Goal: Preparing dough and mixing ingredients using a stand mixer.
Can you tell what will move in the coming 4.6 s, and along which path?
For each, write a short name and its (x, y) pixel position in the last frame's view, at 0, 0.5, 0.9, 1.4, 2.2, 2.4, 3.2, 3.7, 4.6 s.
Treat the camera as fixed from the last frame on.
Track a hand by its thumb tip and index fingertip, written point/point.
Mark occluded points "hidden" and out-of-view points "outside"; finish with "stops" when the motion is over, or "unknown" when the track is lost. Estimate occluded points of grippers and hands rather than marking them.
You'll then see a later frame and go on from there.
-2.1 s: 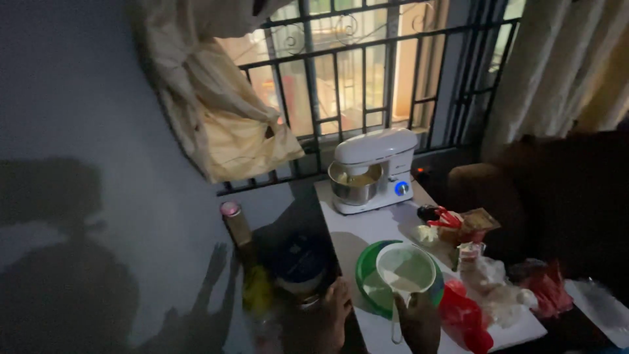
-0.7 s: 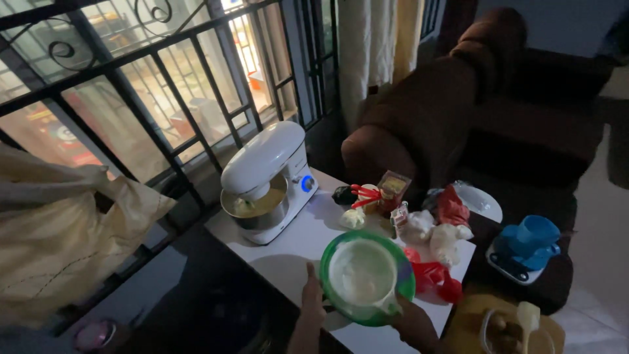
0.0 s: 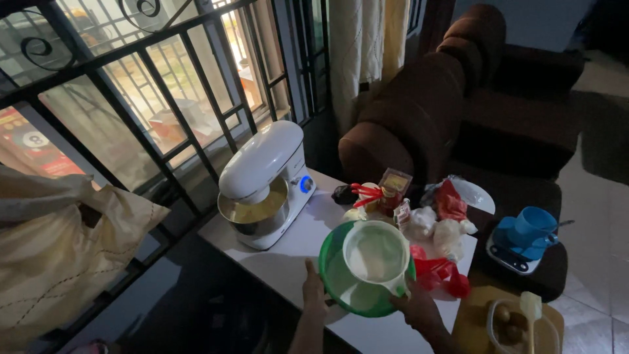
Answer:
white plastic sieve: (376, 253) (367, 259) (374, 252) (369, 251) (351, 272) (356, 262) (349, 268) (351, 265) (345, 268)
left hand: (307, 259)/(327, 273) (304, 262)/(326, 273) (304, 265)/(327, 277) (300, 267)/(324, 282) (296, 270)/(319, 280) (295, 269)/(321, 278) (297, 269)/(323, 279) (299, 270)/(321, 280) (294, 275)/(312, 286)
right hand: (391, 298)/(398, 282) (391, 302)/(400, 273) (390, 297)/(405, 268) (387, 297)/(401, 266) (382, 310)/(386, 274) (385, 301)/(389, 273) (383, 310)/(386, 274) (386, 306)/(389, 273) (374, 302)/(380, 275)

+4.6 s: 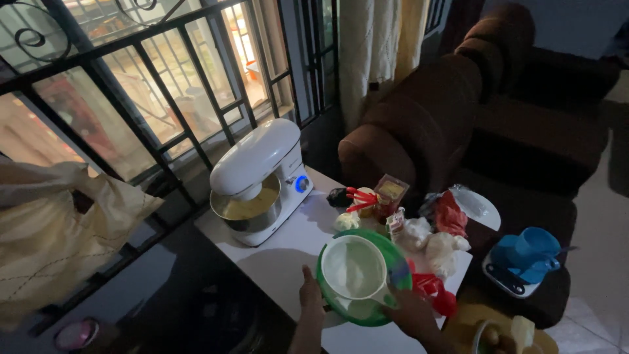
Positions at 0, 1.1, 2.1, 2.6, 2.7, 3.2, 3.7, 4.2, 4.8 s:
white plastic sieve: (354, 267) (348, 264) (345, 266) (351, 260) (355, 258) (352, 252) (339, 269) (344, 271) (485, 315)
green plastic bowl of flour: (365, 277) (346, 267) (342, 271) (339, 265) (338, 264) (333, 265) (341, 267) stops
left hand: (302, 267)/(318, 280) (282, 275)/(309, 280) (278, 283)/(304, 284) (285, 278)/(303, 286) (287, 279)/(303, 288) (283, 281)/(303, 287) (295, 286)/(311, 290) (297, 289)/(314, 295) (386, 308)/(367, 292)
right hand: (379, 306)/(389, 280) (391, 296)/(385, 279) (390, 301)/(387, 274) (388, 297)/(384, 282) (390, 301)/(393, 284) (384, 300)/(387, 283) (374, 313)/(374, 291) (379, 319)/(377, 298) outside

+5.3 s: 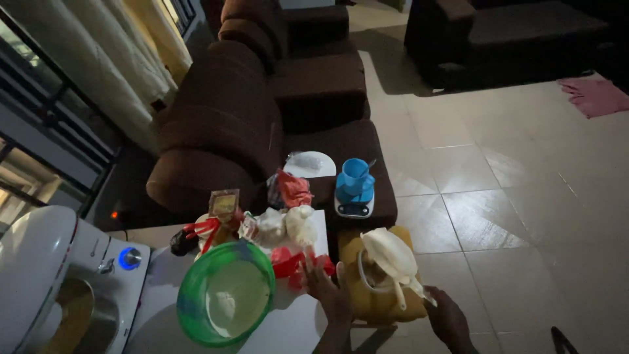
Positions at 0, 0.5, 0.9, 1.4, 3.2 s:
white plastic sieve: (389, 255) (385, 272) (388, 275) (401, 260) hidden
right hand: (425, 300)/(426, 290) (428, 312)/(419, 297) (431, 316)/(421, 299) (434, 309)/(433, 294) unknown

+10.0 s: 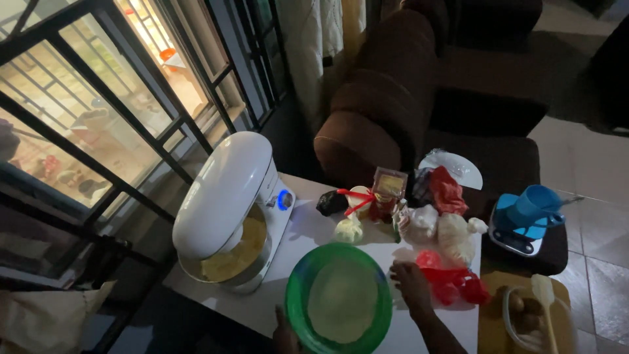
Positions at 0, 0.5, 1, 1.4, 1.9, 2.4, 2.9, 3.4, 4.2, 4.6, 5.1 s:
green plastic bowl of flour: (339, 300) (337, 281) (335, 259) (333, 238) (342, 244) stops
small clear bag of pale powder: (348, 231) (338, 221) (369, 236) (375, 248) (373, 285) (393, 313) (399, 314) (405, 317) (410, 318) (406, 319) (386, 307)
right hand: (398, 262)/(396, 265) (346, 244)/(336, 229) (365, 252)/(366, 244) (375, 262)/(379, 257) (384, 288)/(379, 280) (390, 298)/(392, 294) (402, 302)/(397, 295) (402, 298)/(402, 292) (401, 311)/(400, 295) (403, 300)/(403, 292) (386, 303)/(392, 296)

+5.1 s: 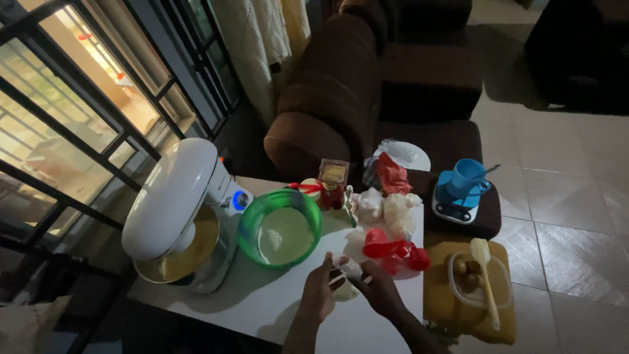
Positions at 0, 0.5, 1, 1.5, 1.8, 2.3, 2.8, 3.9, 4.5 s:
small clear bag of pale powder: (346, 280) (346, 286) (344, 263) (344, 263) (344, 263) (344, 263) (336, 276) (318, 251) (317, 254)
left hand: (329, 257)/(344, 260) (335, 269)/(324, 267) (319, 253)/(317, 245) (288, 247)/(293, 250) (289, 248)/(294, 252) (306, 257)/(312, 262) (342, 288)/(336, 281) (294, 242)/(306, 243) (299, 239)/(307, 241)
right hand: (351, 279)/(357, 272) (350, 265)/(349, 266) (346, 218)/(348, 208) (328, 238)/(329, 230) (337, 242)/(338, 231) (347, 232)/(351, 227) (366, 253)/(365, 248) (349, 243)/(343, 245) (336, 242)/(333, 245)

